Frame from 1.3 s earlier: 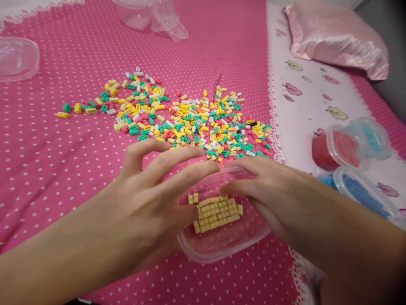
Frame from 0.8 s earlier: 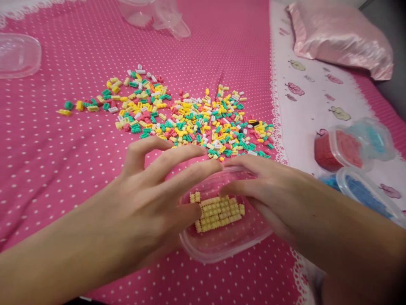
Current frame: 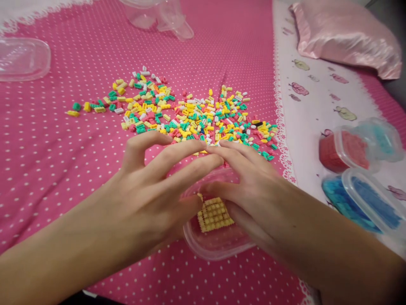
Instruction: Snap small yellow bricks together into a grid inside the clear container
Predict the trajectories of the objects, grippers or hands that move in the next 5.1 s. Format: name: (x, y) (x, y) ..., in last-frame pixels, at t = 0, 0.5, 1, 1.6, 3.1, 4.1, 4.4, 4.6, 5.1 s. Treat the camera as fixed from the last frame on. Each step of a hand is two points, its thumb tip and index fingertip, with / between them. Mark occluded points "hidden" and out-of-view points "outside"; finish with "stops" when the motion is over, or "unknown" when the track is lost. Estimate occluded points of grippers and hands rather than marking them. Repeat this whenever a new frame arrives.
clear plastic container: (223, 213) (223, 213) (222, 213) (222, 212) (222, 212) (223, 207) (217, 205) stops
yellow brick grid: (217, 213) (217, 213) (217, 213) (216, 213) (216, 213) (220, 209) (218, 206) stops
left hand: (199, 203)/(202, 196) (197, 203)/(203, 195) (196, 201)/(205, 193) (192, 199)/(205, 195) (190, 202)/(206, 196) (196, 217)/(201, 187) (191, 214)/(199, 185) stops
right hand: (223, 191)/(202, 190) (219, 193)/(199, 189) (221, 190)/(203, 188) (221, 191)/(202, 189) (218, 191)/(202, 194) (266, 121)/(256, 111) (293, 116)/(280, 100) (272, 124)/(268, 112) (262, 125)/(264, 120)

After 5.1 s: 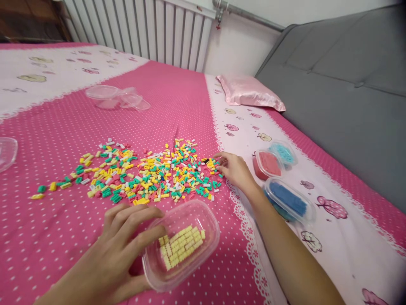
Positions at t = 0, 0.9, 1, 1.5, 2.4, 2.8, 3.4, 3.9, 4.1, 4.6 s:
yellow brick grid: (182, 246) (182, 246) (182, 247) (181, 251) (177, 253) (176, 253) (178, 252) (176, 253) (175, 252) (178, 249)
small pale yellow brick: hidden (219, 162) (218, 163) (184, 228) (189, 232) (192, 232) (191, 232) (192, 232) (193, 232) hidden
left hand: (162, 264)/(164, 232) (162, 261)/(166, 233) (162, 262)/(166, 234) (171, 278)/(174, 247) (173, 273)/(179, 249) (172, 275)/(179, 249) (173, 272)/(180, 249) (171, 269)/(178, 249) (170, 272)/(176, 251) (167, 271)/(175, 249)
right hand: (213, 163)/(214, 159) (214, 159)/(216, 162) (214, 160)/(215, 162) (198, 219)/(185, 230) (200, 219)/(203, 232) (202, 218)/(205, 232) (198, 221)/(204, 233) (200, 218)/(203, 228) (201, 212)/(201, 221) (208, 220)/(209, 227)

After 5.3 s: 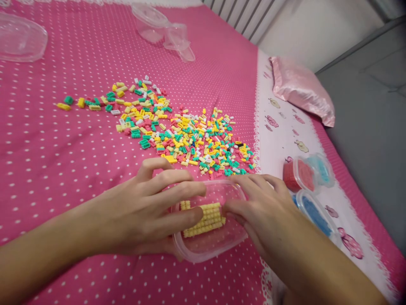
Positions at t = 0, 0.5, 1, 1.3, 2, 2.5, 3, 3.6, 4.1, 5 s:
right hand: (236, 212)/(227, 217) (234, 207)/(231, 218) (232, 207)/(225, 214) (232, 208)/(228, 217) (227, 207)/(227, 214) (228, 209)/(226, 214) (229, 209)/(229, 215) (229, 208)/(229, 216) (287, 155)/(272, 146) (269, 178)/(256, 179)

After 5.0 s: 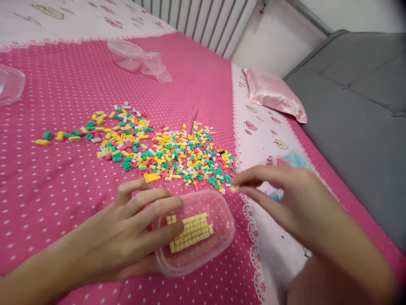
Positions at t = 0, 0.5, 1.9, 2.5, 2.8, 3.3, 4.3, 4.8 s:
small pale yellow brick: (234, 188) (211, 223) (208, 224) stops
left hand: (171, 251)/(181, 228) (178, 251)/(185, 232) (175, 248)/(190, 232) (176, 249)/(190, 232) (178, 249)/(192, 231) (179, 249)/(192, 233) (173, 241)/(190, 233) (171, 239)/(188, 232)
right hand: (244, 184)/(233, 187) (216, 210)/(218, 226) (224, 212)/(217, 226) (224, 214)/(219, 226) (222, 214)/(217, 226) (218, 214)/(217, 224) (222, 214)/(213, 219) (219, 217)/(210, 221)

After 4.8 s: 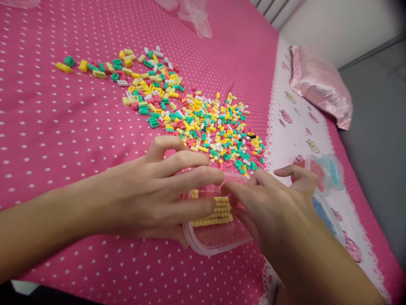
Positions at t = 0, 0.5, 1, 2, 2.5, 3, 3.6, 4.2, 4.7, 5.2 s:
left hand: (196, 208)/(213, 206) (198, 218)/(215, 207) (200, 223)/(217, 207) (201, 218)/(215, 206) (202, 218)/(216, 206) (201, 216)/(214, 206) (196, 209)/(214, 207) stops
right hand: (242, 199)/(232, 201) (240, 200)/(231, 197) (241, 192)/(228, 195) (241, 187)/(232, 193) (236, 193)/(228, 190) (244, 190)/(236, 196) (249, 203)/(235, 206) (247, 208)/(234, 209) (247, 209)/(235, 218) (245, 202)/(239, 206)

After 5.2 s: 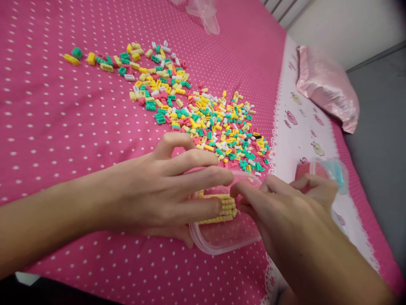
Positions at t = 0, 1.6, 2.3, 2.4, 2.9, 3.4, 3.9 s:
yellow brick grid: (217, 208) hidden hidden hidden hidden hidden (221, 215)
left hand: (203, 206)/(217, 206) (283, 218)/(254, 228) (243, 209)/(232, 208) (243, 209)/(232, 209) (246, 200)/(234, 205) (264, 196)/(237, 199) (251, 192)/(230, 197)
right hand: (250, 202)/(244, 206) (298, 175)/(278, 171) (264, 159)/(266, 165) (264, 159)/(264, 164) (259, 160)/(257, 164) (261, 163)/(254, 160) (259, 162)/(255, 164)

